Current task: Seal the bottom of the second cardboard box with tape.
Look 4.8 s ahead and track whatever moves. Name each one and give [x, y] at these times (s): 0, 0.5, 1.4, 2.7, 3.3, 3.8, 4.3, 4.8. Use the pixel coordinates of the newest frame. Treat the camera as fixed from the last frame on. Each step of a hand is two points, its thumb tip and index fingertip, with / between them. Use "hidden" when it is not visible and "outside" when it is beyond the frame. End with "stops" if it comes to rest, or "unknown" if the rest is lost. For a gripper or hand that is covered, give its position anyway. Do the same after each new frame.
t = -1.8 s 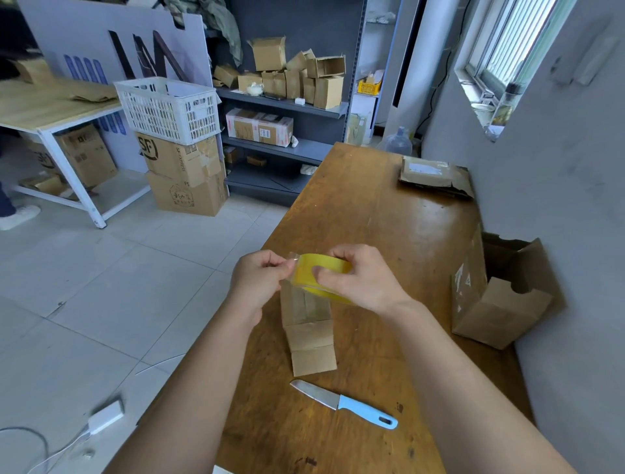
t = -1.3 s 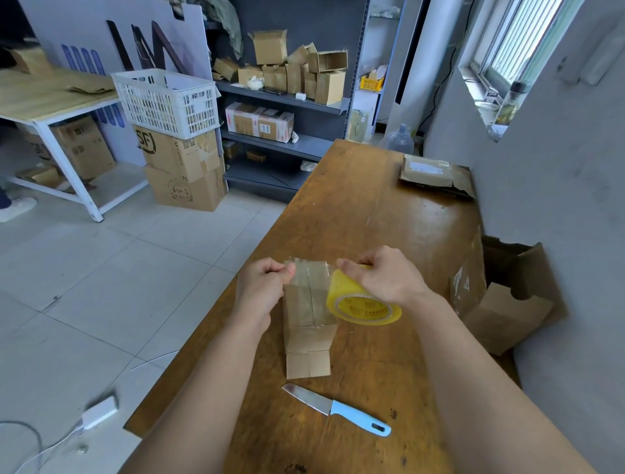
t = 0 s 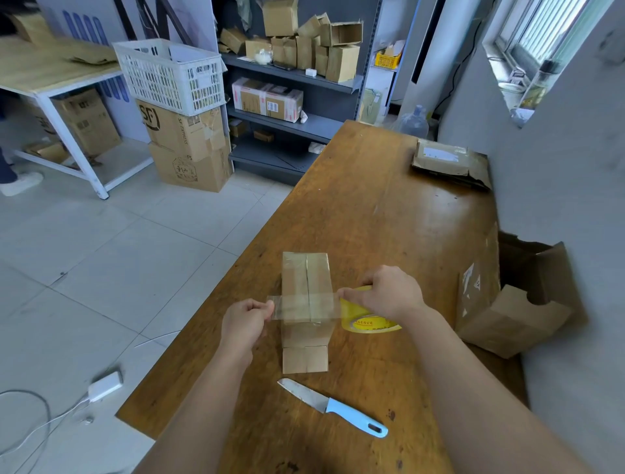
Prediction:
yellow tape roll: [369, 313] [366, 316] [360, 324] [298, 333] [288, 335] [292, 339] [292, 336] [290, 331]
small narrow cardboard box: [307, 304] [307, 304] [307, 305] [294, 277] [294, 271] stops
left hand: [272, 303]/[271, 314] [275, 309]/[275, 321] [278, 308]/[260, 316] [289, 295]/[269, 250] [279, 292]/[275, 260] [281, 288]/[275, 253] [273, 301]/[272, 285] [285, 300]/[270, 264]
right hand: [337, 285]/[363, 297] [338, 292]/[372, 305] [336, 295]/[356, 307] [293, 300]/[295, 317] [283, 292]/[291, 301] [281, 301]/[291, 313] [277, 319]/[275, 320] [316, 330]/[321, 327]

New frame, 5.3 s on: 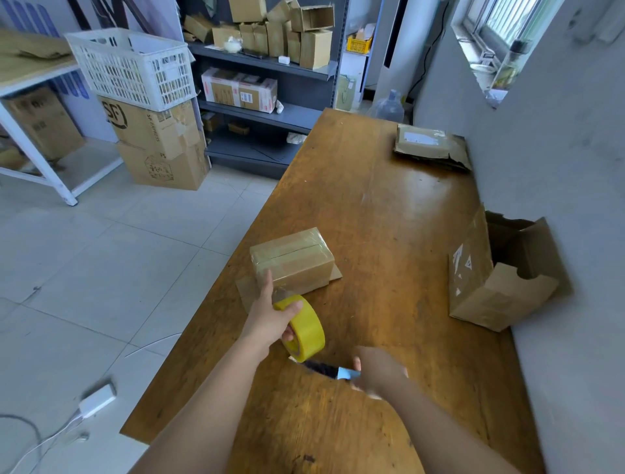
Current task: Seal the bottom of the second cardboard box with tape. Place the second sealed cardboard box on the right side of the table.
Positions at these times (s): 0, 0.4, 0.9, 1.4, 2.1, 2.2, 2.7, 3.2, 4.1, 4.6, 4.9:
yellow tape roll: [301, 328] [293, 328] [288, 332] [287, 335] [284, 339] [284, 341] [286, 347] [285, 355] [291, 366] [293, 367] [293, 380]
blue-handled knife: [343, 373] [378, 345] [343, 294] [325, 275] [339, 346] stops
left hand: [300, 300]/[267, 267] [299, 312]/[266, 267] [298, 317]/[264, 268] [294, 319]/[265, 270] [290, 324]/[267, 270] [290, 325]/[267, 270] [290, 333]/[271, 272] [286, 338]/[284, 309] [303, 358]/[307, 328] [316, 398]/[333, 363] [341, 363]/[336, 348]
right hand: [355, 378]/[355, 367] [392, 359]/[383, 344] [337, 311]/[342, 312] [319, 271]/[326, 282] [317, 304]/[323, 303] [301, 286]/[312, 277] [284, 294]/[287, 271] [275, 296]/[286, 271] [304, 290]/[300, 270] [336, 299]/[336, 288] [341, 294]/[342, 278]

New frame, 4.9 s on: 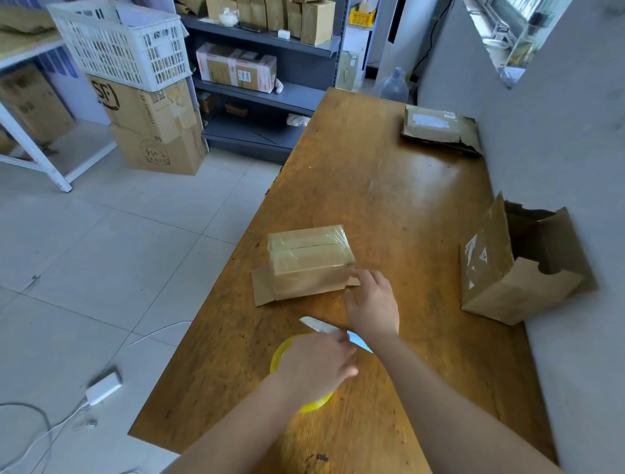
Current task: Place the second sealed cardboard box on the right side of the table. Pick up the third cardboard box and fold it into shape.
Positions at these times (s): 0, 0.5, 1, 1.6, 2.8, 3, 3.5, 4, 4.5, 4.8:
small narrow cardboard box: [310, 262] [309, 256] [313, 224] [368, 232] [454, 240] [456, 238] [452, 243] stops
left hand: [354, 362]/[348, 346] [295, 269]/[285, 232] [291, 239]/[292, 238] [339, 227]/[321, 229] [455, 257]/[445, 230] [453, 266]/[444, 238] [394, 277]/[397, 249] [221, 267]/[230, 257] [24, 216]/[42, 197] [19, 159]/[35, 148]
right hand: [352, 290]/[352, 272] [352, 272]/[350, 249] [363, 235]/[366, 226] [404, 249]/[394, 250] [468, 264]/[486, 258] [473, 268]/[494, 258] [437, 302]/[454, 279] [293, 278]/[300, 249] [135, 219]/[146, 187] [130, 172]/[139, 144]

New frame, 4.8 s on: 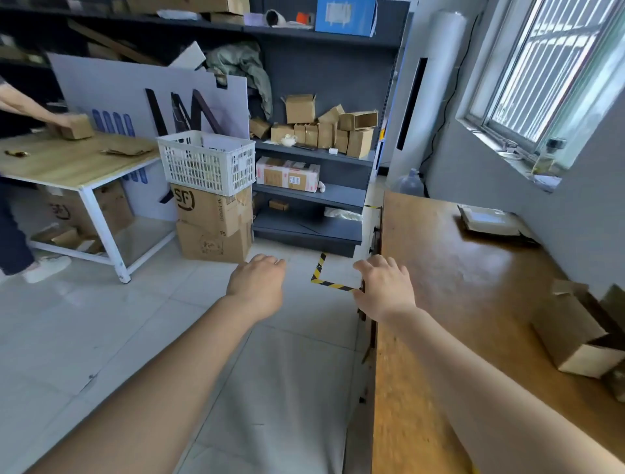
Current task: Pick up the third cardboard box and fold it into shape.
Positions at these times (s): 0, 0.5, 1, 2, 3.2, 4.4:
cardboard box with white shipping label: [495, 222] [495, 222] [495, 222] [495, 222] [484, 216] [424, 241]
left hand: [273, 277]/[278, 267] [313, 225]/[318, 221] [353, 195]/[357, 193] [434, 187]/[438, 189] [459, 205]/[459, 203] [426, 208]/[436, 226]
right hand: [356, 284]/[354, 260] [379, 246]/[381, 231] [401, 214]/[409, 205] [455, 208]/[466, 209] [474, 213]/[488, 224] [417, 224]/[424, 223]

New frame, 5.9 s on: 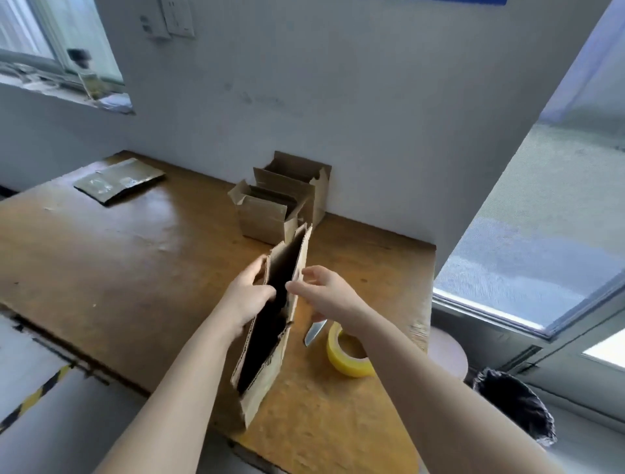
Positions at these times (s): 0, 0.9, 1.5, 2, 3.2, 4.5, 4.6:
cardboard box with white shipping label: [271, 323] [303, 327] [340, 349] [338, 349] [331, 352] [328, 354] [326, 355]
left hand: [269, 291]/[265, 251] [247, 317]/[243, 301] [275, 365]/[250, 376] [266, 381]/[237, 364] [274, 420]/[265, 379] [269, 386]/[262, 377] [269, 387]/[265, 380]
right hand: [285, 282]/[297, 272] [310, 263]/[290, 258] [296, 280]/[305, 275] [303, 270]/[299, 250] [320, 296]/[298, 305] [313, 307]/[297, 296] [312, 307]/[298, 298]

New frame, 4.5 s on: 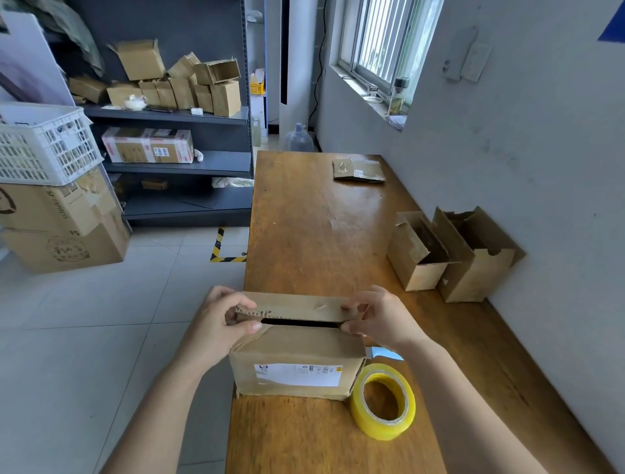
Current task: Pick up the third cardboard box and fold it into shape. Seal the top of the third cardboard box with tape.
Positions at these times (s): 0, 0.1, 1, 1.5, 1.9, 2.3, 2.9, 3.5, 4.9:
yellow tape roll: [383, 402] [383, 402] [381, 394] [405, 300] [385, 267] [352, 266] [340, 250] [333, 244] [318, 245]
cardboard box with white shipping label: [298, 347] [298, 347] [305, 347] [309, 352] [317, 370] stops
left hand: [260, 324]/[258, 311] [259, 324]/[260, 317] [292, 345]/[271, 301] [291, 341]/[271, 308] [315, 324]/[291, 278] [337, 315]/[322, 255] [316, 279]/[301, 260] [306, 260]/[298, 234] [298, 257]/[291, 231]
right hand: [341, 323]/[340, 304] [341, 322]/[340, 307] [356, 433]/[367, 409] [403, 315]/[403, 301] [399, 263]/[380, 258] [394, 235]/[368, 243] [379, 229]/[350, 229] [373, 219]/[343, 223] [296, 278]/[311, 252]

